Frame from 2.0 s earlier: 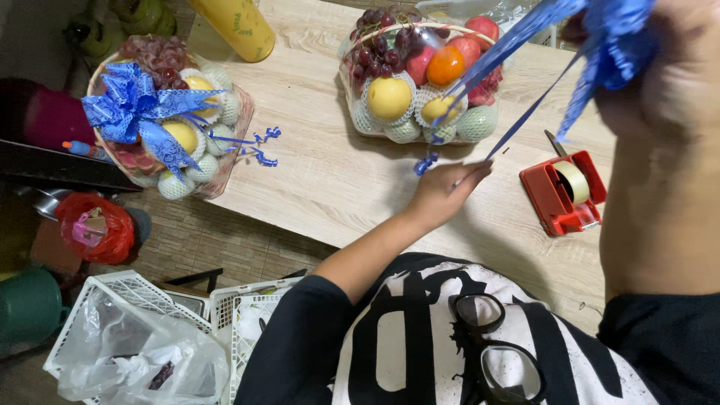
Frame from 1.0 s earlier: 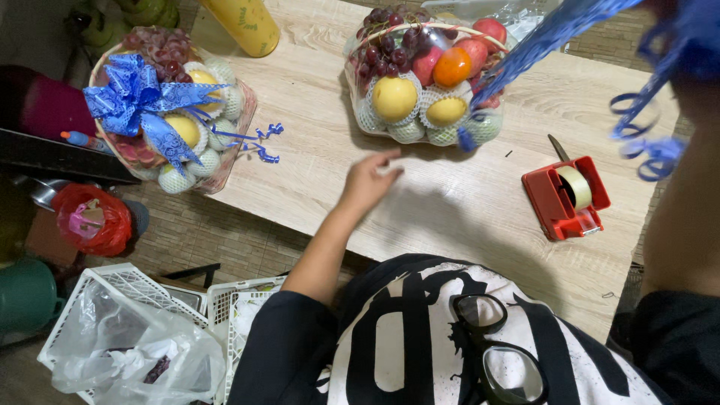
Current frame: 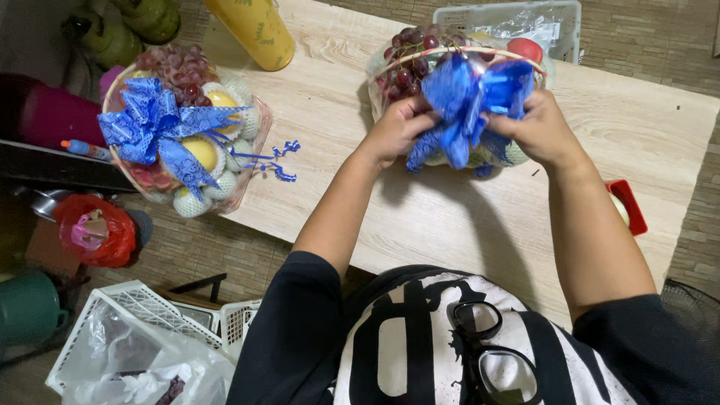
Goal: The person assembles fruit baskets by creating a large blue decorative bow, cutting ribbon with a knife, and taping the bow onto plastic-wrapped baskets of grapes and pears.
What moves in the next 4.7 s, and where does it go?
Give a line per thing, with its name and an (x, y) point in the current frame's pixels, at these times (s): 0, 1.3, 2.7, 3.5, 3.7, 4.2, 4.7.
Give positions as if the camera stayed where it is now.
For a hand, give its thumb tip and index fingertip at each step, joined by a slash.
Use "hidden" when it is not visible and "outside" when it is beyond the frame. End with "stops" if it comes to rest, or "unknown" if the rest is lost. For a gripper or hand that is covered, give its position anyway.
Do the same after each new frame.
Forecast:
blue ribbon bow: (472, 99) (467, 69) (477, 73) (477, 79) (473, 79) stops
left hand: (440, 116)/(447, 103) (414, 85)/(415, 73) (474, 94)/(488, 77) (474, 92)/(489, 78) (471, 93)/(487, 77) (472, 82)/(479, 71) (463, 77)/(470, 70)
right hand: (478, 122)/(480, 110) (470, 81)/(516, 63) (618, 238)/(616, 240) (622, 260)/(625, 257) (618, 255)/(620, 254) (679, 209)/outside (485, 35)/outside

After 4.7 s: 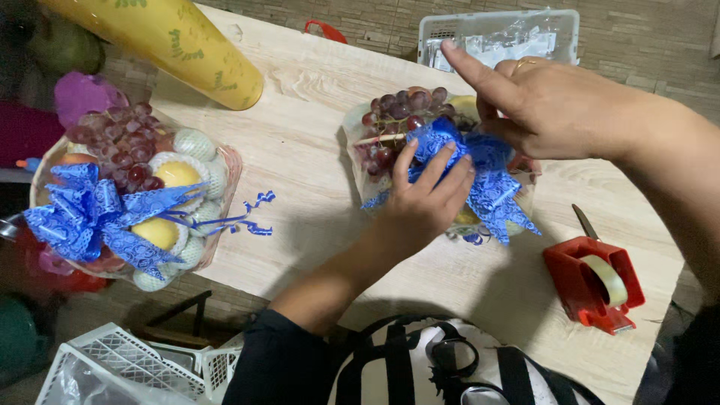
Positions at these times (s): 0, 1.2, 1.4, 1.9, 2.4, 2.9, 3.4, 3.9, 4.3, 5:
blue ribbon bow: (472, 163) (473, 156) (474, 155) (473, 154) (462, 161) (462, 161) (462, 161) (462, 161) (453, 166) (464, 144)
left hand: (463, 184)/(471, 172) (465, 170)/(472, 164) (464, 171)/(471, 164) (469, 182)/(476, 166) (436, 251)/(416, 224) (455, 322)/(464, 307) (462, 334)/(474, 323) (483, 330)/(492, 318) (432, 231)/(421, 220) (443, 215)/(437, 213)
right hand: (491, 133)/(448, 51) (469, 132)/(437, 41) (466, 127)/(437, 49) (512, 82)/(527, 11) (646, 305)/(652, 298) (611, 301)/(611, 301) (627, 306)/(633, 319) (617, 315)/(619, 315) (648, 328)/(693, 336) (445, 241)/(483, 239)

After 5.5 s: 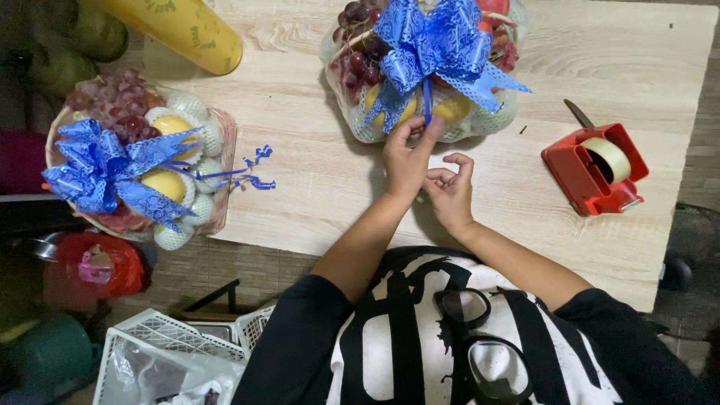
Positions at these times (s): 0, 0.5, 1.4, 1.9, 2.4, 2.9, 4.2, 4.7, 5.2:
blue ribbon bow: (433, 47) (431, 48) (423, 44) (422, 48) (425, 52) (428, 52) (422, 48) stops
left hand: (440, 121)/(433, 118) (403, 154)/(400, 147) (442, 135)/(441, 122) (471, 120)/(485, 100) (463, 132)/(480, 114) (460, 134)/(478, 119) (449, 122)/(491, 86) (441, 127)/(490, 86) (439, 127)/(489, 86)
right hand: (418, 176)/(447, 158) (479, 176)/(516, 159) (518, 167)/(544, 148) (532, 161)/(569, 141) (489, 122)/(521, 102) (498, 113)/(537, 95) (507, 123)/(535, 108) (476, 113)/(501, 100) (468, 112)/(498, 106)

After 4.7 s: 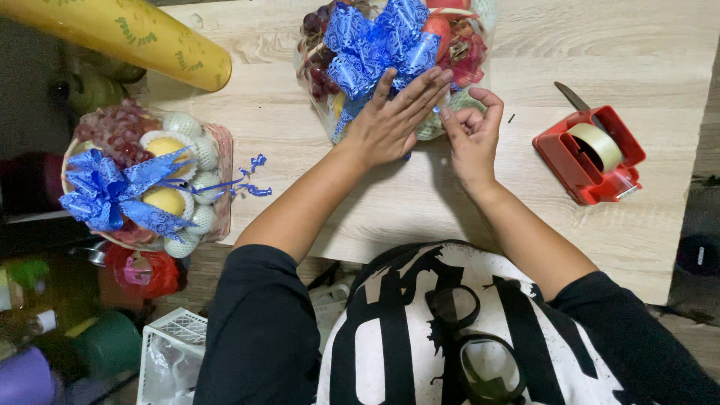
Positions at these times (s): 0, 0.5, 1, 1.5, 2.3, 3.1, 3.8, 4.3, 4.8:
left hand: (411, 127)/(450, 82) (410, 126)/(450, 82) (411, 127)/(449, 82) (409, 126)/(449, 81) (414, 119)/(450, 78) (463, 237)/(477, 201) (452, 240)/(455, 215) (467, 235)/(473, 214) (460, 231)/(447, 190)
right hand: (444, 109)/(471, 93) (440, 108)/(470, 99) (456, 111)/(486, 101) (438, 105)/(464, 95) (437, 115)/(468, 124) (611, 181)/(620, 174) (634, 186)/(639, 188) (626, 192)/(635, 191) (482, 212)/(505, 166)

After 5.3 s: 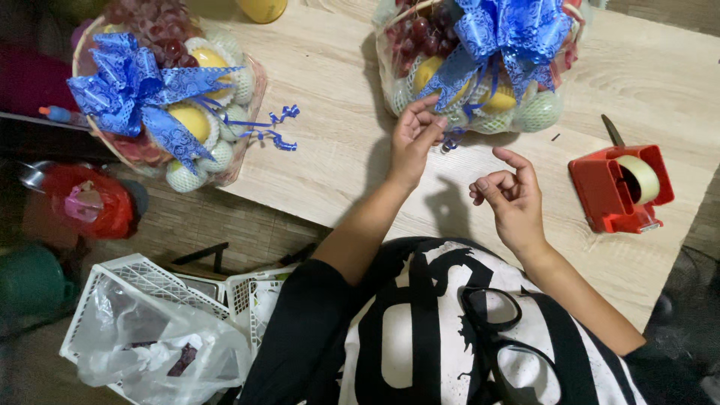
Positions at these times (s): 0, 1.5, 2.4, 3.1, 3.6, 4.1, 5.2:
left hand: (445, 117)/(435, 96) (439, 118)/(441, 112) (405, 124)/(409, 116) (418, 126)/(420, 100) (469, 160)/(465, 117) (511, 226)/(522, 198) (526, 204)/(543, 175)
right hand: (481, 179)/(497, 151) (450, 100)/(468, 108) (438, 97)/(462, 114) (458, 145)/(480, 156) (673, 209)/(696, 212) (640, 212)/(642, 203) (660, 222)/(663, 225)

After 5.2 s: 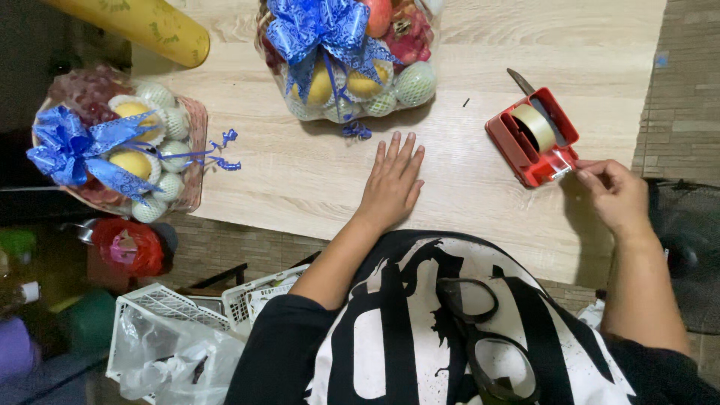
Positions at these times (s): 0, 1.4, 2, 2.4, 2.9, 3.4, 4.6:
blue ribbon bow: (318, 32) (318, 32) (318, 32) (318, 32) (308, 22) (277, 20) (291, 14)
left hand: (422, 181)/(424, 150) (424, 128)/(427, 93) (429, 141)/(428, 99) (397, 174)/(390, 143) (341, 122)/(309, 86) (274, 31)/(255, 33) (279, 30)/(267, 16)
right hand: (583, 171)/(586, 174) (421, 57)/(431, 15) (455, 59)/(469, 46) (427, 108)/(439, 88) (330, 97)/(334, 47) (314, 59)/(312, 49) (303, 32)/outside

